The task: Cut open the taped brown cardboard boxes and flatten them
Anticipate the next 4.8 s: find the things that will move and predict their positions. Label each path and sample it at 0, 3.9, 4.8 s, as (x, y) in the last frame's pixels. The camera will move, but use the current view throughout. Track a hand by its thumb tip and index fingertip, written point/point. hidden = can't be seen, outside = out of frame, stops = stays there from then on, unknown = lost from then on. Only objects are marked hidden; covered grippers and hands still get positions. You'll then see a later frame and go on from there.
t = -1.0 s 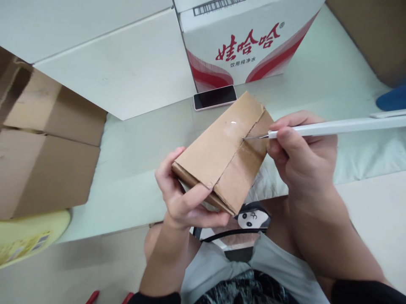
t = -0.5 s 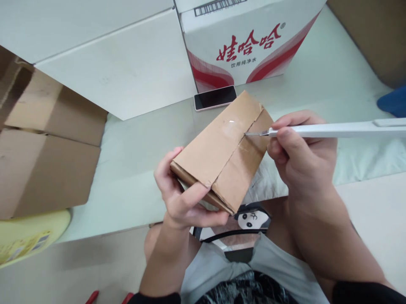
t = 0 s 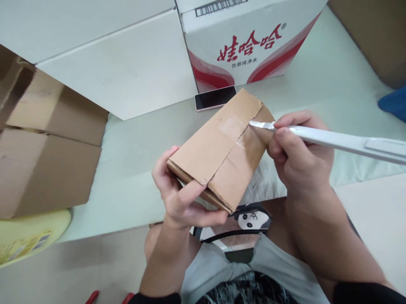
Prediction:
small taped brown cardboard box: (221, 150) (222, 202) (223, 204)
white utility knife: (333, 140) (299, 138) (297, 139)
right hand: (276, 127)/(275, 131) (276, 119)/(281, 119) (270, 124)/(275, 123)

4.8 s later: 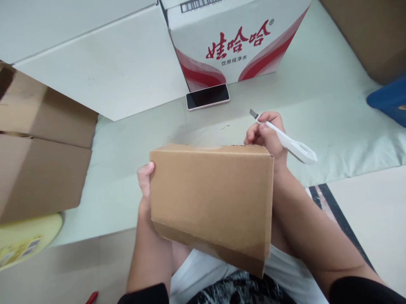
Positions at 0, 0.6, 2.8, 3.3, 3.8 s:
white utility knife: (284, 139) (280, 139) (275, 139) (276, 143) (279, 141)
right hand: (256, 124)/(262, 123) (250, 126)/(257, 126) (247, 133)/(252, 128) (248, 132)/(252, 129) (248, 129)/(253, 129)

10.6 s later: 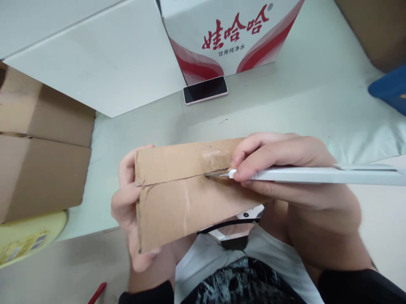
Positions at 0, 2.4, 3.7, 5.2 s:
small taped brown cardboard box: (193, 191) hidden (165, 148) (163, 134)
white utility knife: (314, 175) (337, 136) hidden hidden
right hand: (238, 183)/(238, 192) (278, 125)/(298, 119) (222, 151)/(211, 120) (200, 171)/(198, 168)

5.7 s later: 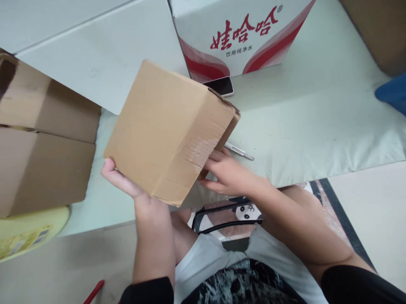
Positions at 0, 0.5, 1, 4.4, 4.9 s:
small taped brown cardboard box: (171, 131) (174, 137) (177, 138) (219, 208) (189, 168)
left hand: (109, 156)/(129, 140) (109, 156)/(129, 148) (110, 155)/(129, 149) (153, 201)/(158, 170) unknown
right hand: (201, 181)/(193, 172) (199, 183)/(198, 181) (202, 181)/(198, 180) (248, 135)/(235, 124) (220, 155)/(220, 121)

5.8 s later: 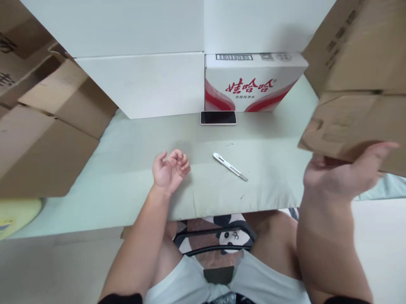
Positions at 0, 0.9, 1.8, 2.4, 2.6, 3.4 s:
small taped brown cardboard box: (362, 97) (297, 97) stops
open-topped brown cardboard box: (44, 154) (44, 154) outside (87, 173) (137, 193) (207, 157)
left hand: (168, 148)/(177, 159) (173, 145)/(174, 167) (149, 168)/(132, 184) outside (19, 192)/(37, 198) (170, 155)/(165, 156)

